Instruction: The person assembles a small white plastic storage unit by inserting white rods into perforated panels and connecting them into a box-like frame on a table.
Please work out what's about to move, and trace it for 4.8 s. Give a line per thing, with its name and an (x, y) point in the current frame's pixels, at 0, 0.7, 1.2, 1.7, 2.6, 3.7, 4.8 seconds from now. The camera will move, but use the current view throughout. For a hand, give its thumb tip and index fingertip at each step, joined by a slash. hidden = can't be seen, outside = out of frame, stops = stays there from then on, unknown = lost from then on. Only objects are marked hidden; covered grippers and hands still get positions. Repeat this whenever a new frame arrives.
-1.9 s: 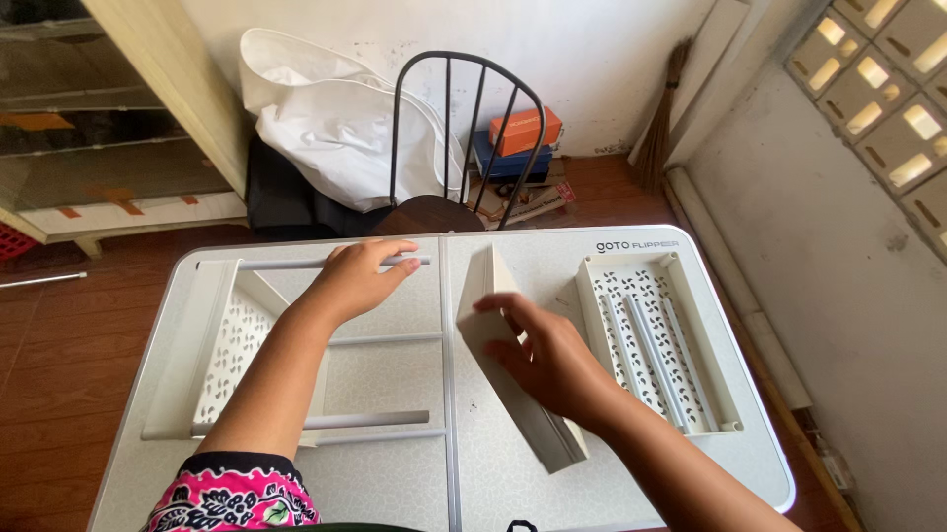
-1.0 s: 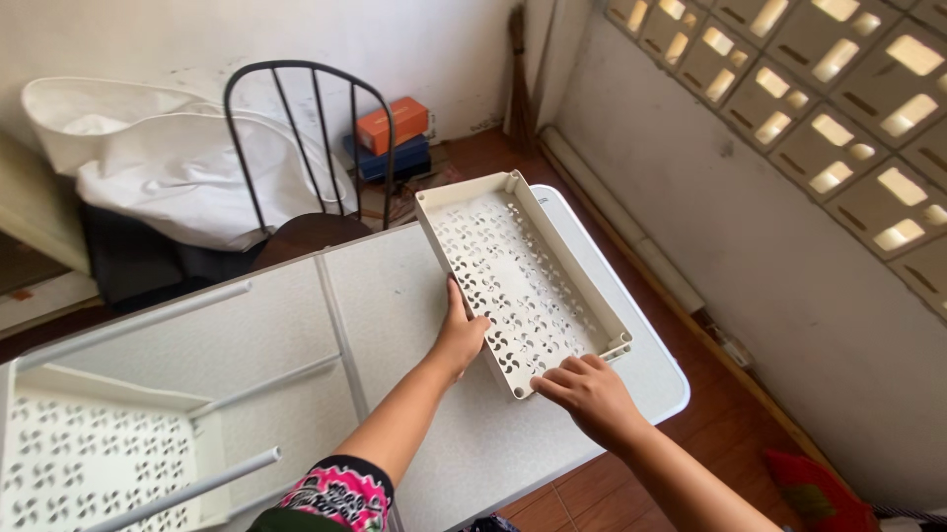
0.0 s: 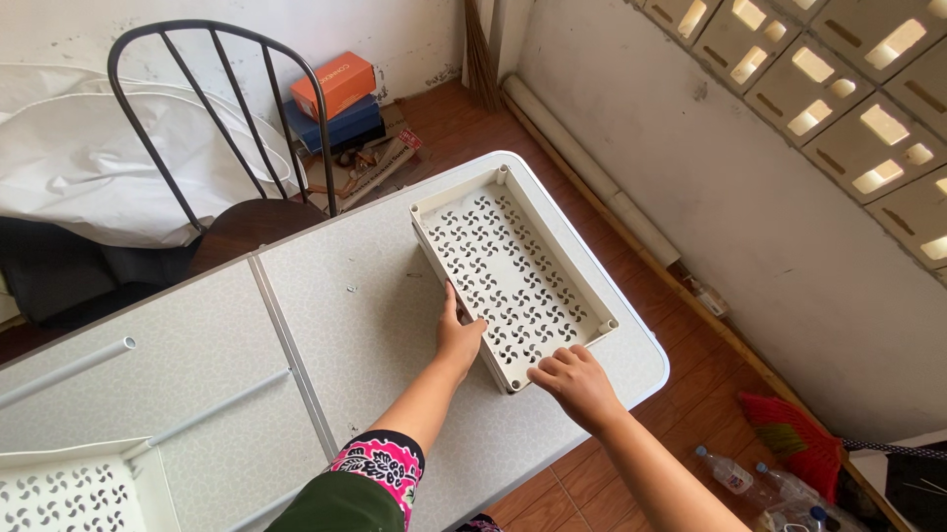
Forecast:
white perforated plastic tray: (511, 276) (482, 288) stops
white perforated plastic tray: (77, 495) (77, 495) (77, 495) (111, 492) (165, 418) (162, 456) (70, 517)
white rod: outside outside outside outside (164, 484) (231, 485) (487, 302)
left hand: (484, 322)/(448, 282) (356, 317)/(344, 258) outside outside outside outside outside
right hand: (550, 378)/(536, 374) (426, 413)/(400, 315) outside outside outside (133, 438)/(113, 446) (473, 263)/(473, 246)

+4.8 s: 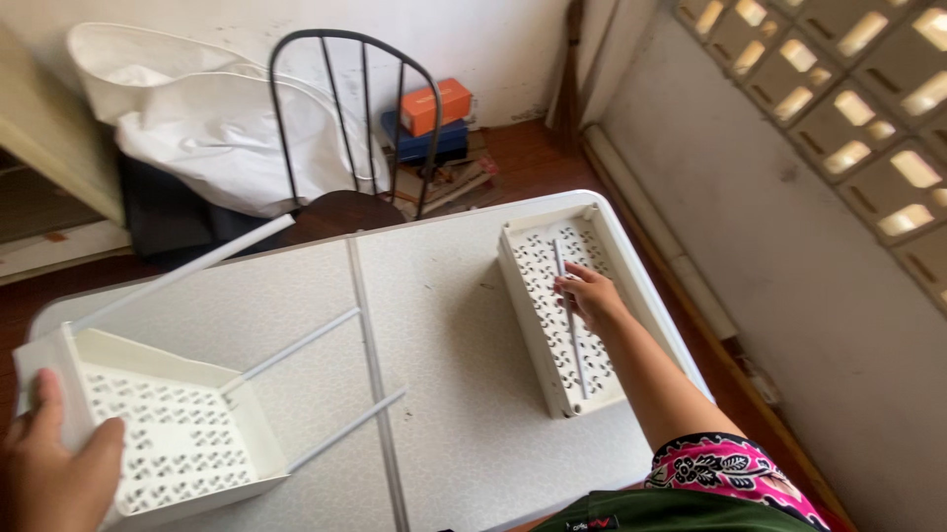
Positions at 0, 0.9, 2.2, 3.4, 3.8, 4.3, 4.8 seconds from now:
white perforated plastic tray: (155, 429) (167, 438) (94, 471) (112, 474) (72, 500) (127, 459) (141, 424)
white rod: (570, 318) (554, 329) stops
white rod: (185, 272) (185, 272) (213, 309) (249, 297) (326, 320) (438, 350) (564, 314)
left hand: (112, 435)/(33, 381) (139, 436)/(50, 390) (139, 469)/(48, 428) (121, 463)/(40, 414) (76, 487)/outside (95, 453)/(14, 403) (73, 439)/(0, 387)
right hand: (561, 280)/(562, 265) (458, 253)/(453, 238) (107, 366)/(140, 374) (155, 350)/(181, 361) (266, 291)/(267, 314) (403, 268)/(375, 271) (548, 250)/(527, 240)

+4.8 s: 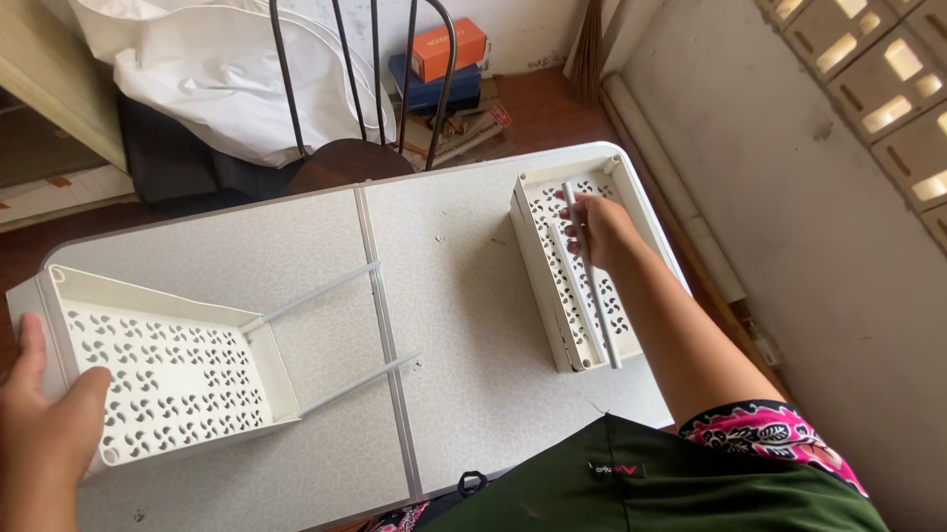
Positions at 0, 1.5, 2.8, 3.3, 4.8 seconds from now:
white perforated plastic tray: (163, 369) (158, 378) (350, 411) (326, 432) (328, 405)
white rod: (314, 296) (314, 296) (426, 243) (425, 251) (421, 250)
left hand: (96, 382)/(17, 327) (113, 411)/(22, 351) (350, 516)/(329, 477) (315, 327)/(310, 303) (313, 321)/(292, 276)
right hand: (578, 209)/(555, 197) (403, 314)/(387, 296) (318, 282)/(321, 276) (333, 275)/(334, 270) (313, 275)/(319, 274)

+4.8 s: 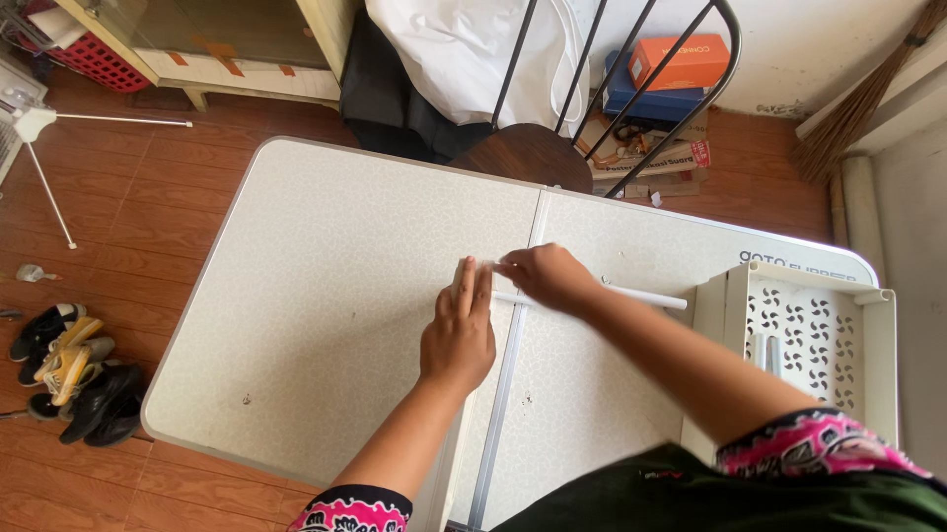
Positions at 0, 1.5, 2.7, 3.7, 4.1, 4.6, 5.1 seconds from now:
white perforated plastic tray: (462, 406) (467, 399) (473, 407) (463, 446) (452, 435) (456, 413) (466, 385)
white rod: (599, 288) (780, 435) hidden hidden hidden hidden hidden
white rod: (515, 299) (515, 299) (515, 299) (627, 301) (644, 272) (628, 250) (645, 277)
left hand: (478, 316)/(481, 266) (477, 300)/(459, 255) (474, 366)/(450, 293) (440, 431)/(404, 352) (451, 442)/(396, 400) (466, 287)/(474, 272) (487, 263)/(481, 282)
right hand: (496, 271)/(497, 270) (781, 379)/(795, 364) (664, 319)/(664, 298) (522, 315)/(548, 323) (507, 271)/(521, 276) (469, 308)/(479, 297) (498, 303)/(514, 293)

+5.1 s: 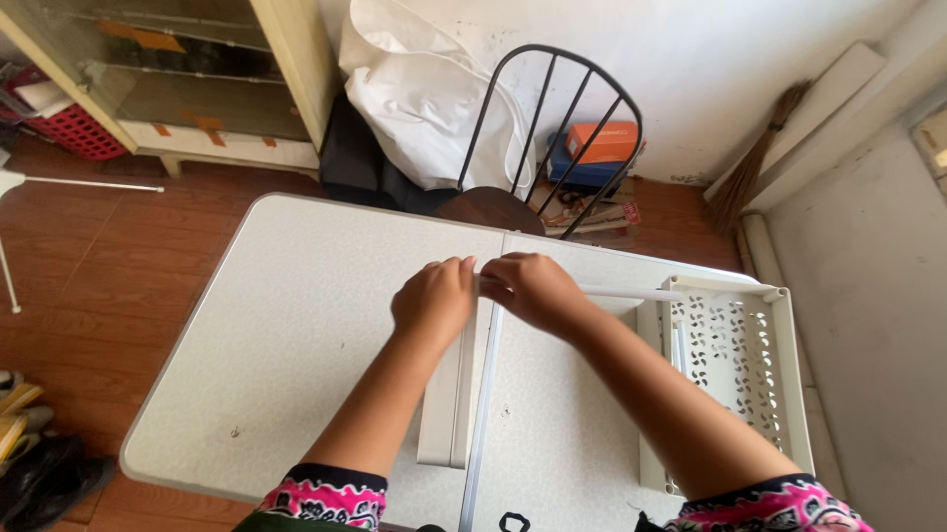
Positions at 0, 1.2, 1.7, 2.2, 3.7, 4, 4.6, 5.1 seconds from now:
white perforated plastic tray: (451, 369) (451, 381) (443, 373) (442, 376) (422, 380) (423, 383) (461, 363) (483, 364)
white rod: (592, 290) (560, 308) (584, 298) (564, 300) (610, 300) (653, 307) (684, 396) (683, 396)
left hand: (469, 262)/(462, 284) (485, 257)/(478, 283) (465, 251)/(459, 280) (471, 259)/(462, 285) (437, 261)/(429, 286) (432, 260)/(417, 277) (449, 274)/(434, 279) (441, 272)/(442, 268)
right hand: (478, 295)/(490, 288) (495, 279)/(506, 301) (479, 289)/(483, 282) (481, 279)/(489, 307) (527, 289)/(538, 283) (641, 295)/(634, 282) (674, 370)/(689, 358) (580, 372)/(573, 377)

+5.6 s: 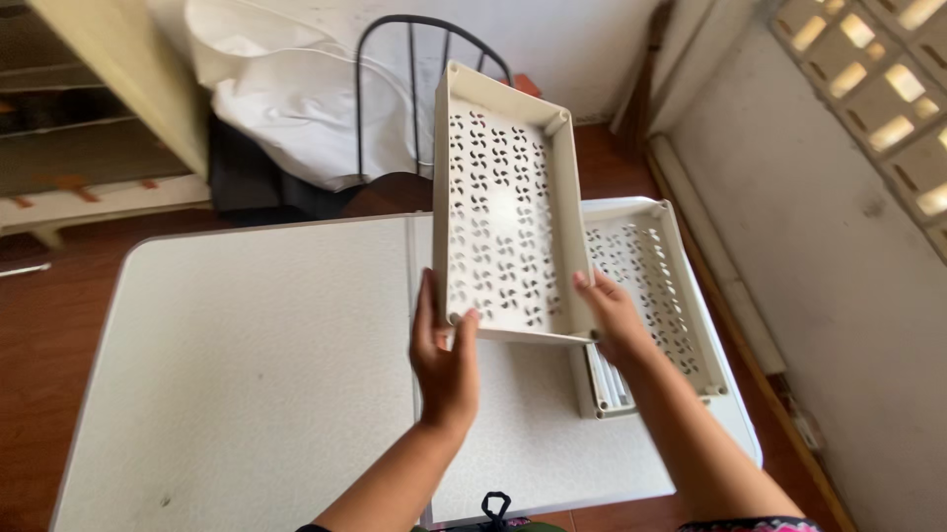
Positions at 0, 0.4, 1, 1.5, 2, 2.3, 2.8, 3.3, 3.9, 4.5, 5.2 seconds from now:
white perforated plastic tray: (506, 210) (637, 254) (653, 275) (646, 289) (646, 289) (646, 289) (646, 289) (643, 269) (511, 244) (373, 325) (406, 332)
left hand: (473, 314)/(426, 270) (571, 347)/(541, 306) (580, 369)/(583, 326) (561, 353)/(558, 318) (558, 316)/(541, 259) (561, 324)/(542, 270) (605, 342)/(562, 287) (589, 349)/(581, 334) (454, 324)/(451, 281) (335, 395)/(339, 358) (369, 402)/(364, 370)
right hand: (574, 277)/(560, 271) (692, 292)/(685, 281) (704, 319)/(697, 303) (693, 317)/(741, 287) (639, 320)/(677, 275) (631, 327)/(677, 278) (672, 335)/(709, 289) (717, 330)/(719, 331) (596, 302)/(600, 293) (464, 371)/(465, 356) (479, 389)/(481, 374)

